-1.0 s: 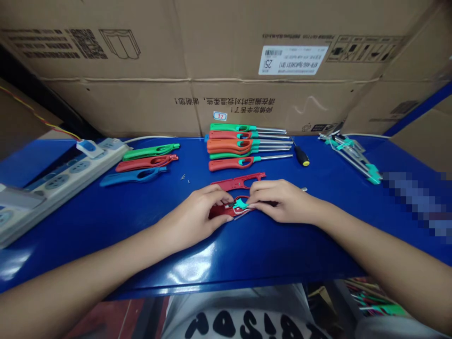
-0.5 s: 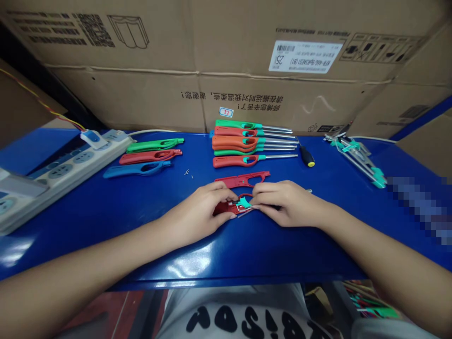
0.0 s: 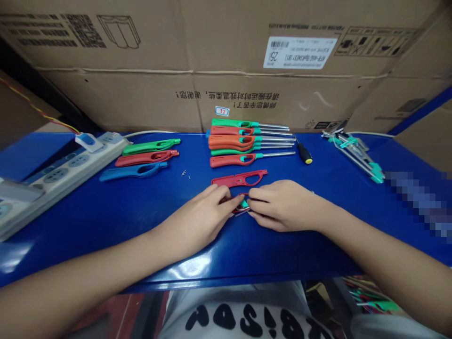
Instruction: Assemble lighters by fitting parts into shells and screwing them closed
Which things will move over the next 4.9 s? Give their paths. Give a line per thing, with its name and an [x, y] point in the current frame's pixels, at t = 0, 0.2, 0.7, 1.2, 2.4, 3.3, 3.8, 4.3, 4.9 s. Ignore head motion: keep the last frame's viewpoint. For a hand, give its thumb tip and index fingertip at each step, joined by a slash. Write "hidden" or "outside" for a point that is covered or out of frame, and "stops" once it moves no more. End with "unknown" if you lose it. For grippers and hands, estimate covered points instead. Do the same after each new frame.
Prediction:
left hand: [233, 213]/[246, 199] [228, 214]/[243, 200] [232, 213]/[237, 208] [229, 213]/[233, 205] [227, 217]/[242, 212] [226, 217]/[242, 211] [226, 217]/[242, 211] [226, 217]/[242, 210] [233, 210]/[243, 205]
right hand: [251, 214]/[254, 210] [252, 211]/[253, 207] [259, 206]/[258, 208] [266, 209]/[262, 208] [265, 209]/[259, 210] [267, 207]/[256, 208] [267, 208]/[255, 208] [265, 212]/[254, 210] [346, 148]/[352, 143]

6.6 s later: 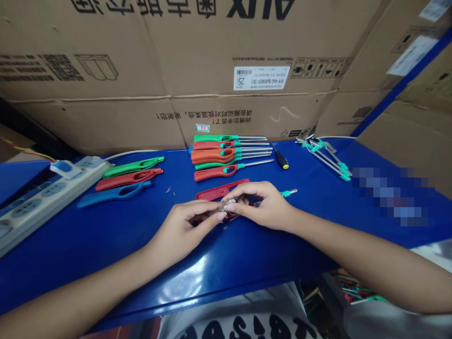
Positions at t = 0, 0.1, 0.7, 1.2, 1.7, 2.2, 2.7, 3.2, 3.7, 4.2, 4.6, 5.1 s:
red lighter body with teal trigger and metal tube: [230, 216] [230, 216] [230, 216] [225, 214] [223, 213] [222, 213] [221, 213] [222, 213] [222, 213] [222, 214] [223, 213] [227, 211]
small clear gas tank: [222, 208] [223, 208] [215, 199] [217, 201] [213, 200] [213, 204] [212, 204] [212, 204] [212, 204] [212, 207] stops
left hand: [225, 214]/[231, 211] [224, 215]/[232, 213] [218, 202]/[220, 208] [222, 204]/[221, 213] [213, 196]/[213, 211] [218, 200]/[218, 212] [218, 200]/[218, 213] [219, 200]/[217, 214] [219, 201]/[219, 212] [220, 204]/[224, 211] [222, 207]/[226, 213] [225, 215]/[223, 208]
right hand: [226, 207]/[222, 204] [229, 208]/[223, 205] [235, 200]/[234, 203] [232, 214]/[233, 215] [230, 211]/[228, 213] [231, 207]/[227, 210] [230, 204]/[229, 207] [230, 203]/[230, 205] [231, 203]/[230, 206] [232, 205]/[231, 207] [231, 205]/[231, 207] [230, 199]/[234, 202]

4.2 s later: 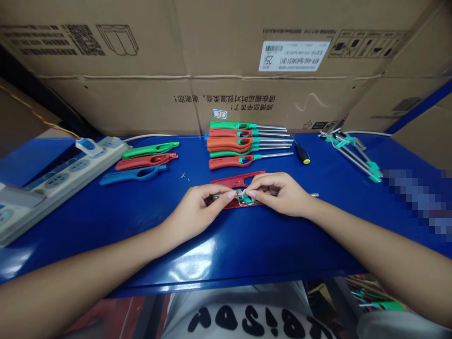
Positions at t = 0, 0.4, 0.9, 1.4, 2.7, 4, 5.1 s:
red lighter body with teal trigger and metal tube: [238, 203] [238, 203] [244, 201] [244, 201] [249, 201] [244, 202] [244, 202]
left hand: [237, 194]/[239, 201] [238, 196]/[241, 203] [240, 205]/[238, 198] [239, 201]/[243, 199] [239, 200]/[243, 200] [232, 201]/[234, 193] [229, 209]/[235, 204]
right hand: [248, 195]/[246, 198] [247, 196]/[246, 198] [247, 190]/[249, 193] [246, 191]/[250, 194] [244, 191]/[249, 191] [249, 176]/[250, 192] [249, 177]/[249, 191]

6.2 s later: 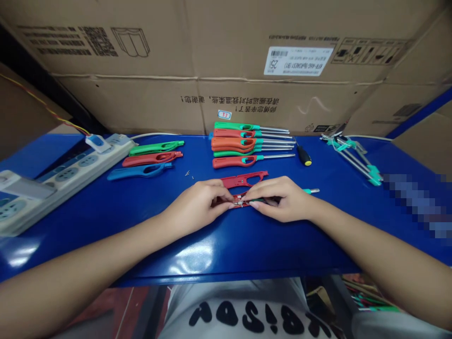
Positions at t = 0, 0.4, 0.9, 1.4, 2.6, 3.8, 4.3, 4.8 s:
red lighter cover half-shell: [240, 180] [240, 180] [240, 180] [240, 180] [240, 180] [244, 184] [243, 196] [243, 197]
left hand: [234, 204]/[237, 205] [233, 203]/[235, 205] [235, 205]/[238, 203] [234, 205]/[235, 206] [235, 210]/[246, 204] [230, 195]/[236, 182] [229, 207]/[235, 195] [230, 206]/[235, 198]
right hand: [254, 206]/[243, 204] [254, 209]/[242, 207] [254, 206]/[242, 202] [254, 209]/[242, 206] [270, 198]/[267, 199] [260, 189]/[253, 176] [258, 204]/[252, 192] [257, 206]/[249, 192]

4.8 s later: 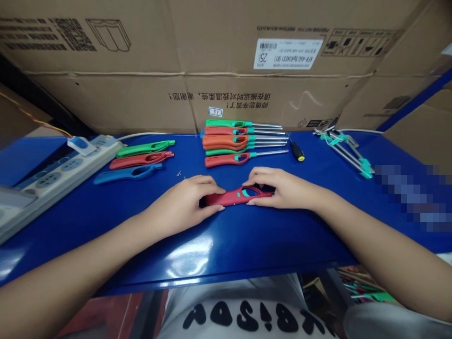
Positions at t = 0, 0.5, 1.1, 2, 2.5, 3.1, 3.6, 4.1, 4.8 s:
red lighter body with teal trigger and metal tube: [241, 200] [237, 189] [238, 187] [238, 198] [238, 188] [237, 199] [237, 191] [236, 191] [230, 186]
red lighter cover half-shell: [237, 196] [234, 185] [234, 185] [235, 196] [234, 186] [233, 199] [233, 190] [233, 190] [227, 185]
left hand: [223, 206]/[228, 197] [218, 197]/[223, 187] [219, 193]/[219, 190] [233, 206]/[232, 197] [227, 195]/[222, 191] [233, 211]/[235, 201] [226, 202]/[226, 192] [225, 200]/[227, 189] [221, 195]/[223, 186]
right hand: [250, 205]/[243, 190] [259, 190]/[256, 185] [259, 190]/[262, 190] [247, 201]/[251, 199] [253, 185]/[260, 189] [249, 202]/[237, 198] [257, 191]/[251, 186] [248, 192]/[244, 186] [258, 185]/[254, 179]

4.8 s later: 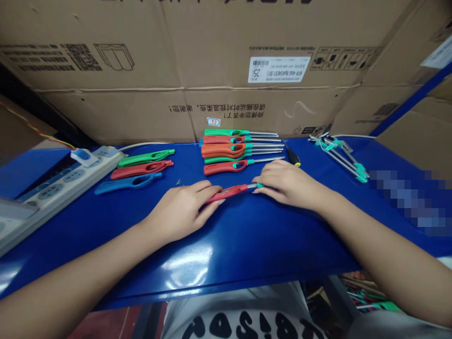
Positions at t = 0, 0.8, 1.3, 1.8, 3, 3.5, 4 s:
red lighter body with teal trigger and metal tube: [229, 193] [230, 202] [235, 204] [245, 195] [248, 199] [243, 211] [240, 215]
red lighter cover half-shell: [226, 192] [226, 201] [231, 203] [240, 194] [244, 199] [240, 211] [236, 216]
black and yellow screwdriver: [292, 156] [292, 156] [292, 156] [292, 156] [310, 138] [230, 181] [215, 182]
left hand: [220, 202]/[222, 193] [226, 209]/[217, 216] [229, 214]/[231, 202] [226, 208]/[226, 193] [224, 210]/[231, 198] [232, 226]/[244, 212] [231, 228]/[243, 215]
right hand: [256, 191]/[252, 186] [250, 198]/[248, 195] [251, 205]/[257, 203] [267, 193]/[274, 187] [307, 144]/[302, 142] [227, 182]/[223, 180] [215, 185]/[211, 182]

